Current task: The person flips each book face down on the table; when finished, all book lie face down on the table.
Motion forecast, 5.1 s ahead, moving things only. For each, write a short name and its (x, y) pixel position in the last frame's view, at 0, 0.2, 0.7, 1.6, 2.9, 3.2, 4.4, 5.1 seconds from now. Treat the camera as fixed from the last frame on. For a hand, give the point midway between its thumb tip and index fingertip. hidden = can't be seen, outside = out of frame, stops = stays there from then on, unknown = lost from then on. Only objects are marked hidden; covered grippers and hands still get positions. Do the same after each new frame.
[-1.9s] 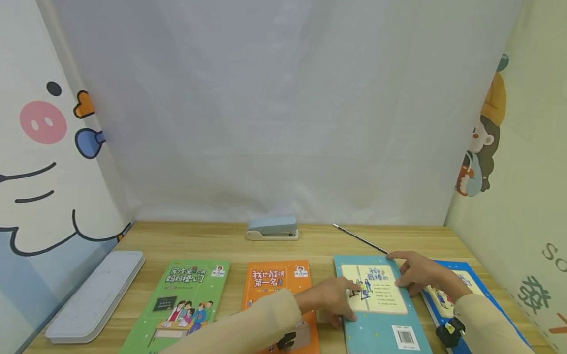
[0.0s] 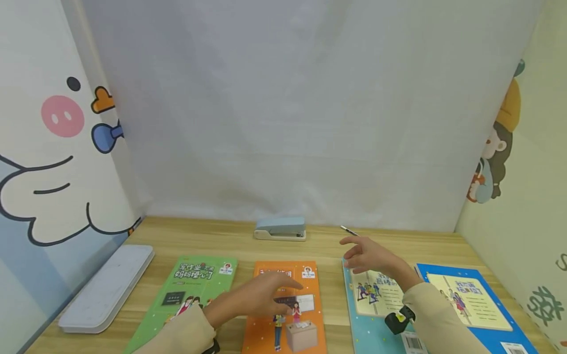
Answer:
orange book: (286, 307) (286, 307) (286, 307) (286, 307) (284, 317) (288, 316) (301, 300) (306, 268)
left hand: (295, 294) (288, 303) (283, 319) (283, 331) (284, 332) (283, 332) (292, 298) (309, 284)
right hand: (335, 249) (328, 250) (309, 253) (301, 257) (301, 262) (302, 261) (308, 235) (311, 221)

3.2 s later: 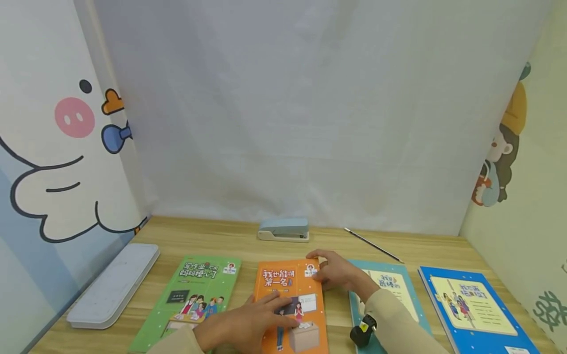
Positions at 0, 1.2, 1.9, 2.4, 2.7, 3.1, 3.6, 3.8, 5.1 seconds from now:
orange book: (289, 306) (293, 288) (295, 269) (295, 258) (297, 256) (299, 249) (303, 248) (304, 251) (306, 241)
left hand: (286, 332) (294, 299) (312, 284) (323, 286) (315, 280) (302, 269) (300, 260) (298, 260) (287, 241)
right hand: (305, 262) (311, 236) (314, 222) (317, 217) (317, 215) (318, 214) (320, 212) (319, 211) (329, 213)

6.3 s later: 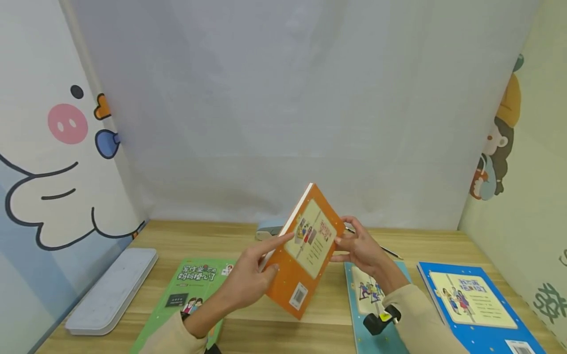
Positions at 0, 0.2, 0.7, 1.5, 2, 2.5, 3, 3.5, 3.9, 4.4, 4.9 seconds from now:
orange book: (304, 252) (305, 256) (299, 264) (298, 274) (298, 288) (297, 295) stops
left hand: (283, 246) (288, 247) (282, 248) (274, 259) (276, 274) (273, 283) (277, 286) (278, 285) (276, 284) (259, 264) (224, 267)
right hand: (330, 227) (330, 228) (329, 230) (324, 232) (322, 241) (320, 250) (321, 256) (323, 256) (325, 255) (319, 245) (289, 239)

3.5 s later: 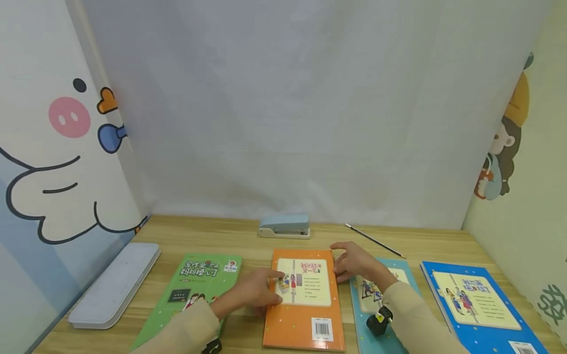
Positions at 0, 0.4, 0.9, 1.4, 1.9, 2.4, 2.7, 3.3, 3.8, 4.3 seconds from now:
left hand: (280, 282) (278, 282) (261, 262) (226, 264) (202, 284) (193, 299) (192, 304) (192, 307) stops
right hand: (326, 254) (327, 253) (322, 244) (292, 237) (261, 242) (243, 248) (238, 247) (232, 248) (235, 244) (239, 243)

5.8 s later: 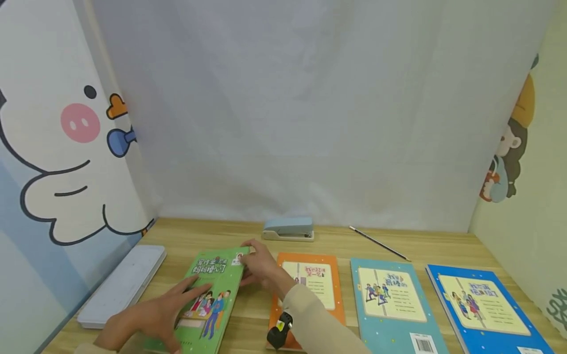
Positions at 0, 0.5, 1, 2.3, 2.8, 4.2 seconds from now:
green book: (202, 298) (211, 288) (224, 274) (239, 246) (241, 249) (240, 231)
left hand: (201, 307) (210, 295) (216, 285) (231, 267) (226, 261) (219, 238)
right hand: (239, 247) (246, 236) (256, 225) (267, 213) (266, 213) (273, 206)

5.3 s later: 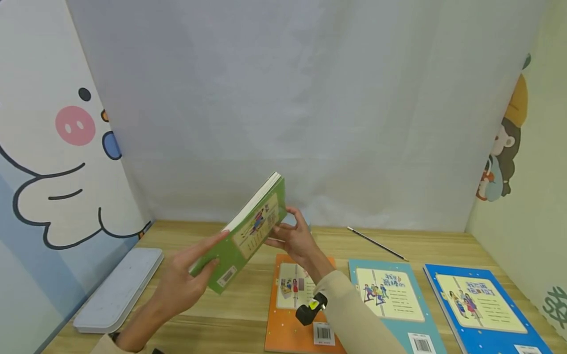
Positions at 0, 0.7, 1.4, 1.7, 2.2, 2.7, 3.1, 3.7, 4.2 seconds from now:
green book: (244, 234) (247, 234) (239, 243) (238, 243) (236, 245) (231, 253) (230, 261) (226, 277) (221, 288)
left hand: (223, 244) (228, 245) (222, 242) (218, 239) (212, 237) (208, 242) (206, 251) (203, 267) (199, 278)
right hand: (274, 216) (277, 219) (275, 223) (275, 219) (274, 217) (271, 221) (269, 227) (265, 238) (258, 246)

